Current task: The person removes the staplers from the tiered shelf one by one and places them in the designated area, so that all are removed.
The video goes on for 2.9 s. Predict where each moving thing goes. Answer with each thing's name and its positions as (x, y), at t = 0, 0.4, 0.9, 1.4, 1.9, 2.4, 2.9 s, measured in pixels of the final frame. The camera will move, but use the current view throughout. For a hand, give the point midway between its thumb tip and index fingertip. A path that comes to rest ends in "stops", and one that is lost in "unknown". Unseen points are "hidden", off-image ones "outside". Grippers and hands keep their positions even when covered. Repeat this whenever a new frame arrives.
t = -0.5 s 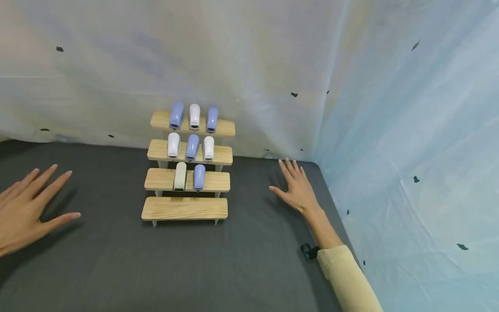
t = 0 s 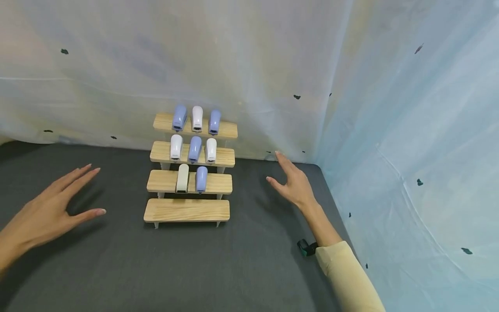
left hand: (96, 192) (107, 189) (116, 187) (133, 182) (144, 181) (152, 179) (156, 180)
right hand: (269, 166) (265, 157) (257, 146) (248, 136) (236, 128) (223, 122) (216, 119)

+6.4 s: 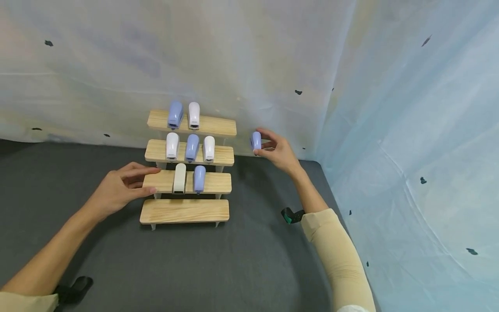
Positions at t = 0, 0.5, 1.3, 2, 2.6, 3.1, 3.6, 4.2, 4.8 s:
small blue stapler: (256, 141) (254, 146) (252, 155) (249, 159) (248, 162) stops
right hand: (252, 140) (250, 146) (249, 153) (247, 158) (245, 160) (247, 160) (251, 159) (254, 152) (251, 143)

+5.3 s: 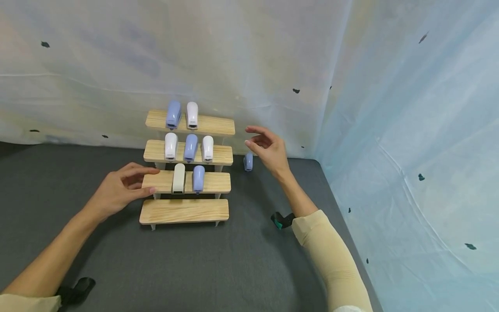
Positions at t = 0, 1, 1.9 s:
right hand: (243, 136) (219, 121) (197, 113)

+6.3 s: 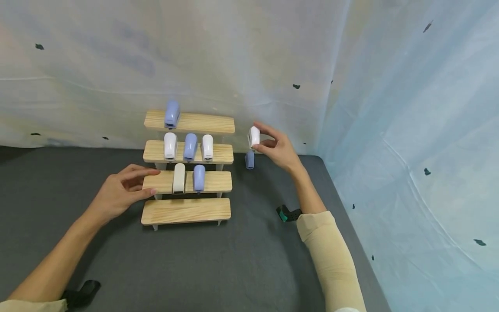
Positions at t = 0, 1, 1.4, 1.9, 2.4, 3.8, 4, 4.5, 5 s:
small white stapler: (253, 137) (263, 151) (262, 154) (262, 156) (261, 158) stops
right hand: (251, 135) (261, 149) (260, 153) (259, 155) (259, 157) (258, 157) (258, 154) (258, 149) (255, 141)

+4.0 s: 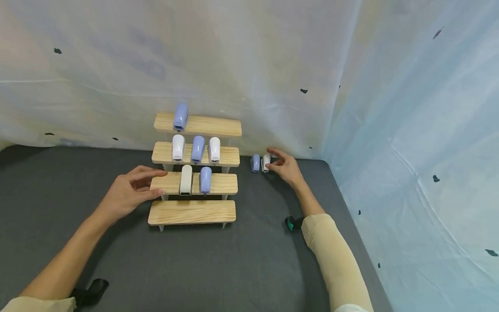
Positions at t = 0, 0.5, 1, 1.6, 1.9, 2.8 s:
right hand: (264, 157) (264, 152) (261, 144) (247, 134) (239, 130) (211, 120)

